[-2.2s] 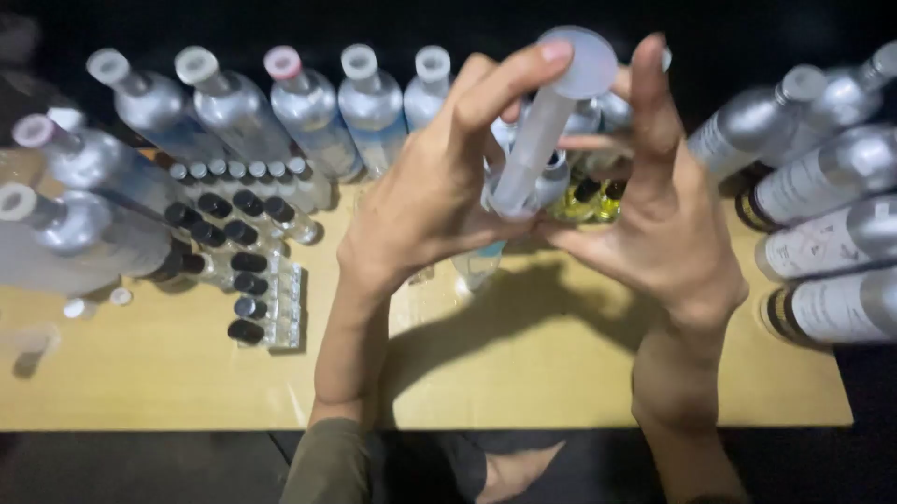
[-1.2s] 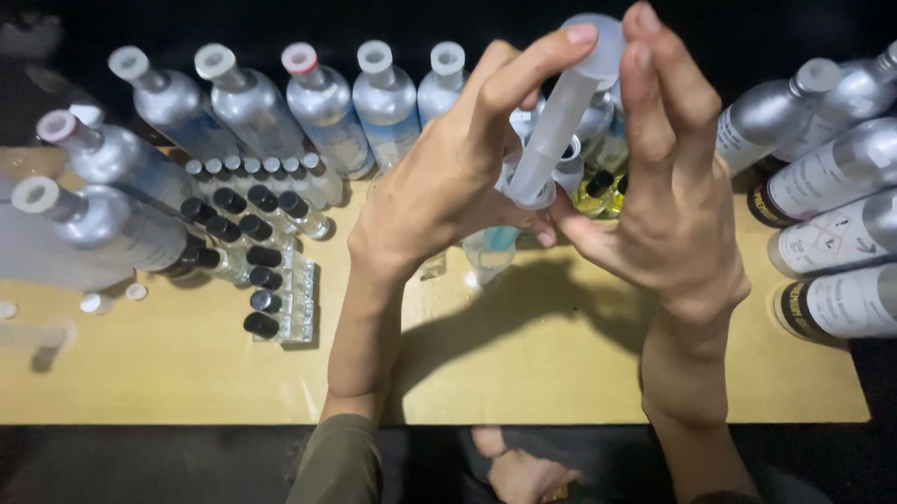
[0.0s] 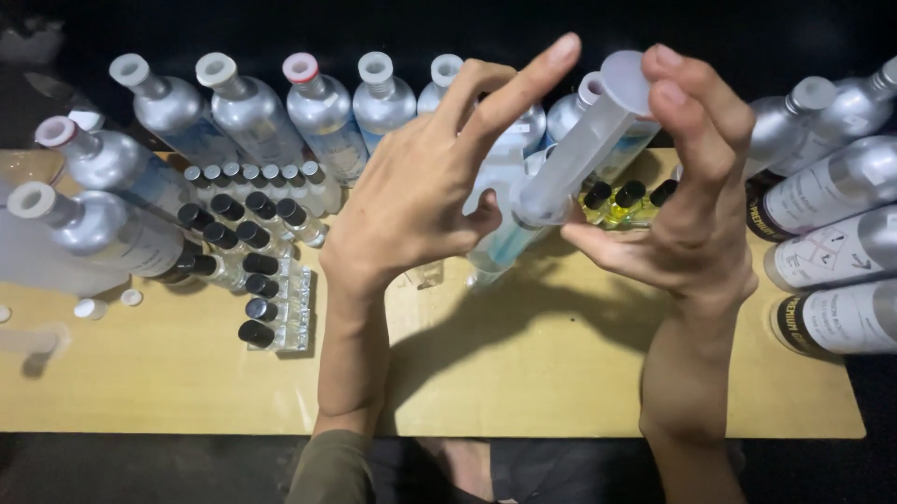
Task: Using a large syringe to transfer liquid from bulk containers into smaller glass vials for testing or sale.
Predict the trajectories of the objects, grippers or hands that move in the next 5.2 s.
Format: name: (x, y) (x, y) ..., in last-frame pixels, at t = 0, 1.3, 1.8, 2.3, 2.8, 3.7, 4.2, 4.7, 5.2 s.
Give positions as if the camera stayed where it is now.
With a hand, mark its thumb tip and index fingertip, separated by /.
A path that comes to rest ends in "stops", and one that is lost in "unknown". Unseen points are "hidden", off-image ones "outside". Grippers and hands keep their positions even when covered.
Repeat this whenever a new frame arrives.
large translucent plastic syringe: (549, 189) (546, 184) (542, 193) (537, 201) (523, 209) (545, 167) (533, 159) (534, 166) (536, 170)
left hand: (471, 191)/(554, 55) (481, 136)/(575, 77) (485, 149)/(568, 96) (475, 149)/(570, 115) (484, 139)/(528, 160) (555, 104)/(540, 116) (574, 173)/(548, 75) (554, 190)/(555, 151) (570, 187)/(547, 188)
right hand: (534, 185)/(666, 96) (572, 153)/(631, 95) (581, 153)/(617, 106) (595, 139)/(607, 111) (576, 151)/(574, 145) (565, 137)/(561, 84) (550, 146)/(579, 94) (561, 160)/(647, 152) (567, 155)/(660, 153)

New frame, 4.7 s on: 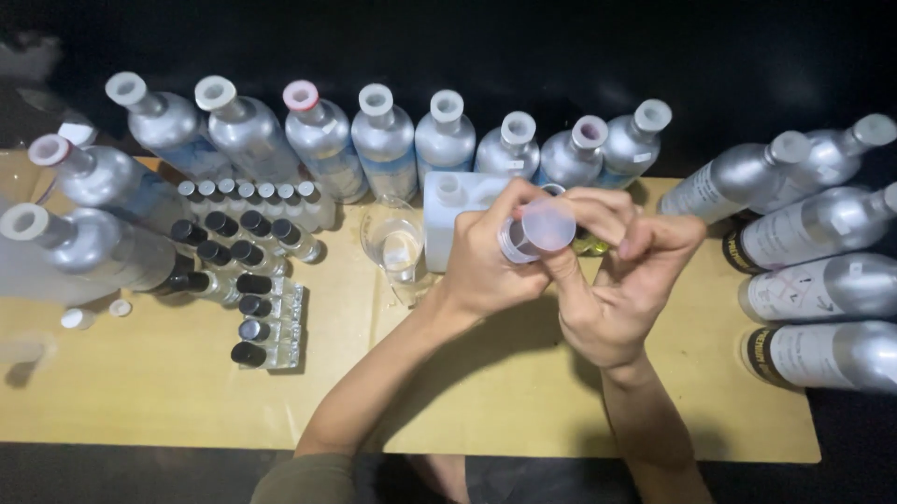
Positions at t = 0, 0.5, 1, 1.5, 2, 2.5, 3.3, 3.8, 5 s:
large translucent plastic syringe: (524, 238) (526, 240) (533, 245) (541, 244) (551, 248) (561, 255) (579, 268) (586, 274) (556, 248)
left hand: (543, 253)/(545, 220) (558, 251)/(536, 251) (569, 262)/(537, 259) (583, 263)/(548, 259) (580, 268)/(548, 262) (580, 275)/(573, 263) (589, 290)/(571, 285) (586, 296)/(576, 287) (558, 286)/(573, 248)
right hand: (549, 245)/(627, 246) (555, 239)/(639, 247) (562, 239)/(634, 229) (578, 231)/(661, 257) (585, 231)/(677, 259) (607, 242)/(697, 273) (662, 257)/(788, 294) (693, 289)/(863, 327) (728, 175)/(726, 199)

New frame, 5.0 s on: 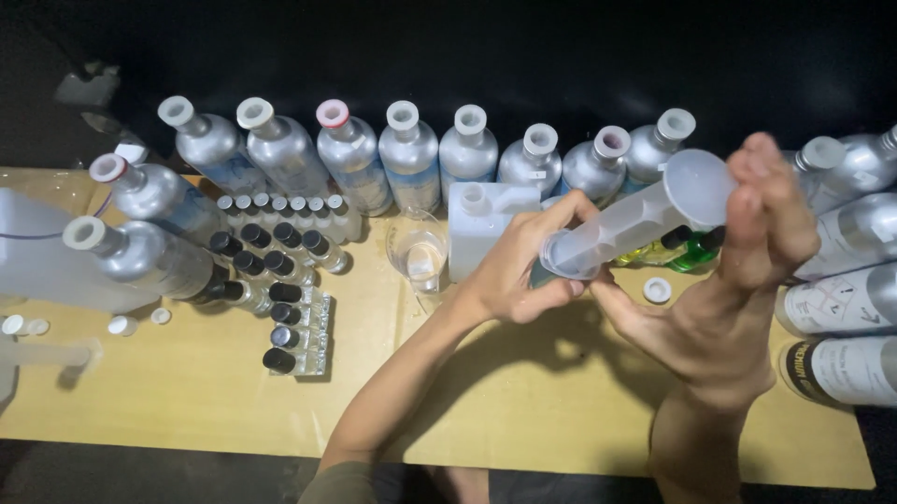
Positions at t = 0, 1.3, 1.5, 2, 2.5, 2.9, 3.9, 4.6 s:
large translucent plastic syringe: (582, 249) (561, 253) (559, 253) (556, 255) (546, 260) (539, 263) (535, 276) (564, 249)
left hand: (584, 286)/(598, 249) (575, 284)/(589, 250) (572, 285)/(590, 252) (568, 288)/(586, 248) (559, 294)/(576, 251) (553, 288)/(581, 254) (548, 284)/(553, 296) (582, 264)/(574, 258)
right hand: (757, 176)/(755, 198) (570, 259)/(675, 228) (572, 259)/(665, 234) (571, 258)/(635, 242) (566, 262)/(593, 273) (565, 279)/(587, 232) (554, 276)/(556, 236) (575, 257)/(588, 216)

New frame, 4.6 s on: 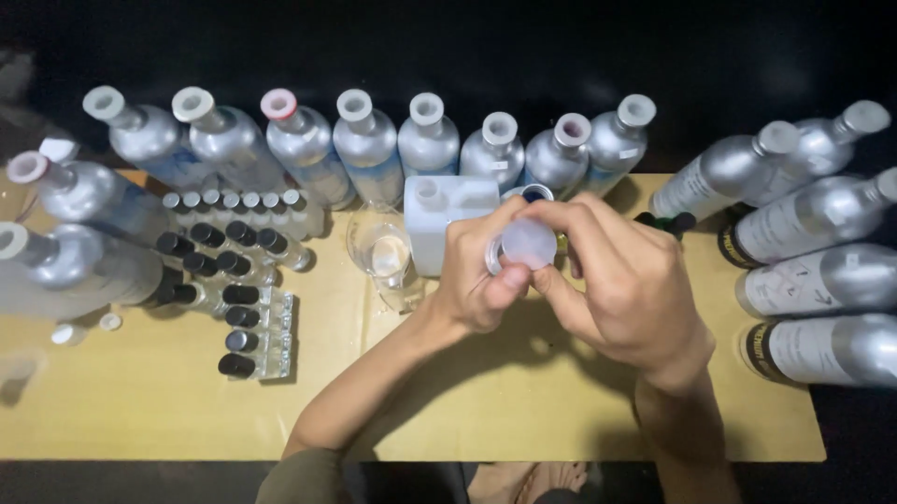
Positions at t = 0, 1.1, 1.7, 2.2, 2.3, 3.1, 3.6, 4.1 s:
large translucent plastic syringe: (510, 249) (527, 270) (515, 272) (517, 239) (518, 212) (504, 228) (515, 233) (492, 272)
left hand: (524, 268)/(526, 255) (559, 290)/(547, 253) (544, 296)/(542, 242) (554, 296)/(538, 193) (561, 278)/(545, 173) (496, 292)/(457, 226) (472, 302)/(461, 296) (499, 309)/(484, 242)
right hand: (519, 259)/(534, 213) (540, 276)/(556, 213) (523, 278)/(530, 226) (542, 242)/(541, 212) (541, 212)/(539, 207) (536, 219)/(519, 211) (560, 202)/(536, 185) (536, 260)/(498, 244)

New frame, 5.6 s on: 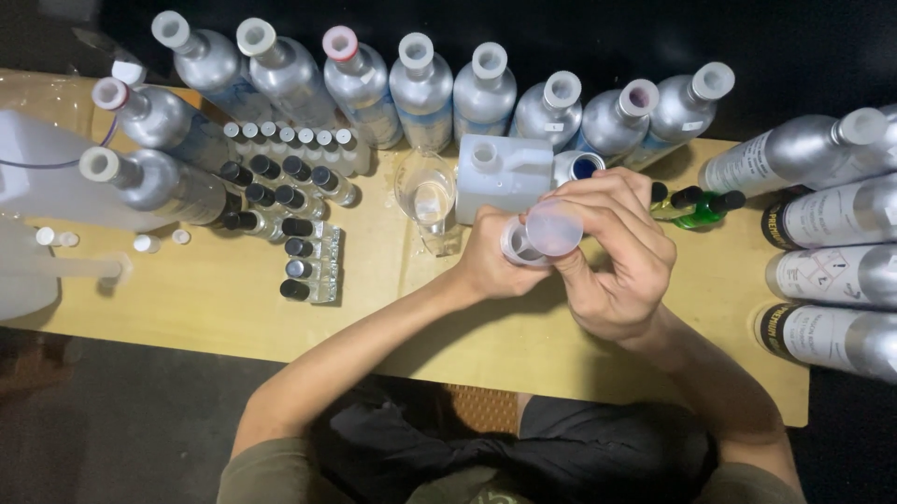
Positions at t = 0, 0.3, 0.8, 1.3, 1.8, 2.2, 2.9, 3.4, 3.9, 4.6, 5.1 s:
large translucent plastic syringe: (528, 239) (531, 243) (542, 246) (546, 246) (544, 250) (546, 227) (540, 255) (534, 257) (532, 250) (523, 252) (514, 258)
left hand: (561, 259)/(524, 259) (564, 261)/(526, 262) (564, 259)/(527, 263) (570, 259)/(541, 261) (568, 263)/(537, 261) (566, 258)/(561, 249) (533, 283)/(545, 266) (534, 281)/(538, 259) (548, 276)/(570, 222) (542, 278)/(555, 245) (556, 283)/(542, 260)
right hand: (543, 244)/(541, 218) (551, 258)/(546, 221) (577, 256)/(568, 220) (584, 260)/(573, 217) (590, 272)/(576, 219) (596, 275)/(711, 186) (579, 231)/(596, 250) (554, 242)/(582, 235) (555, 251)/(572, 234) (533, 252)/(545, 240) (547, 302)/(527, 283)

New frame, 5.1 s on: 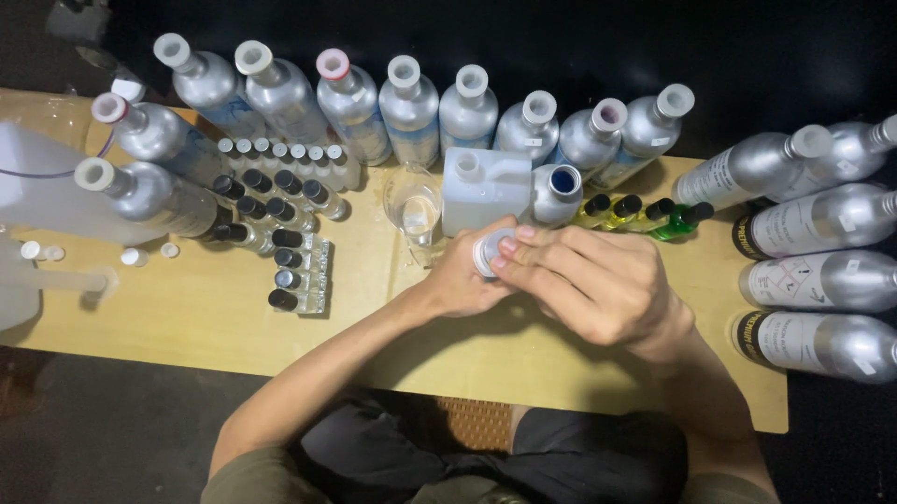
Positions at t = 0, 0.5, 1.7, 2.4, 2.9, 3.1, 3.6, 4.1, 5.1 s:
large translucent plastic syringe: (493, 253) (504, 253) (507, 242) (513, 247) (517, 249) (521, 252) (535, 256) (538, 255) (728, 240)
left hand: (535, 281)/(522, 260) (530, 279)/(535, 256) (534, 259)/(511, 260) (534, 263)/(520, 259) (536, 261)/(521, 258) (541, 266)/(524, 262) (544, 265)/(530, 261) (547, 265)/(518, 261) (521, 241)/(532, 227)
right hand: (520, 283)/(504, 270) (508, 273)/(505, 217) (503, 246)/(509, 207) (503, 246)/(515, 208) (514, 249)/(526, 209) (521, 251)/(532, 216) (549, 256)/(568, 211) (556, 263)/(599, 208) (892, 253)/outside

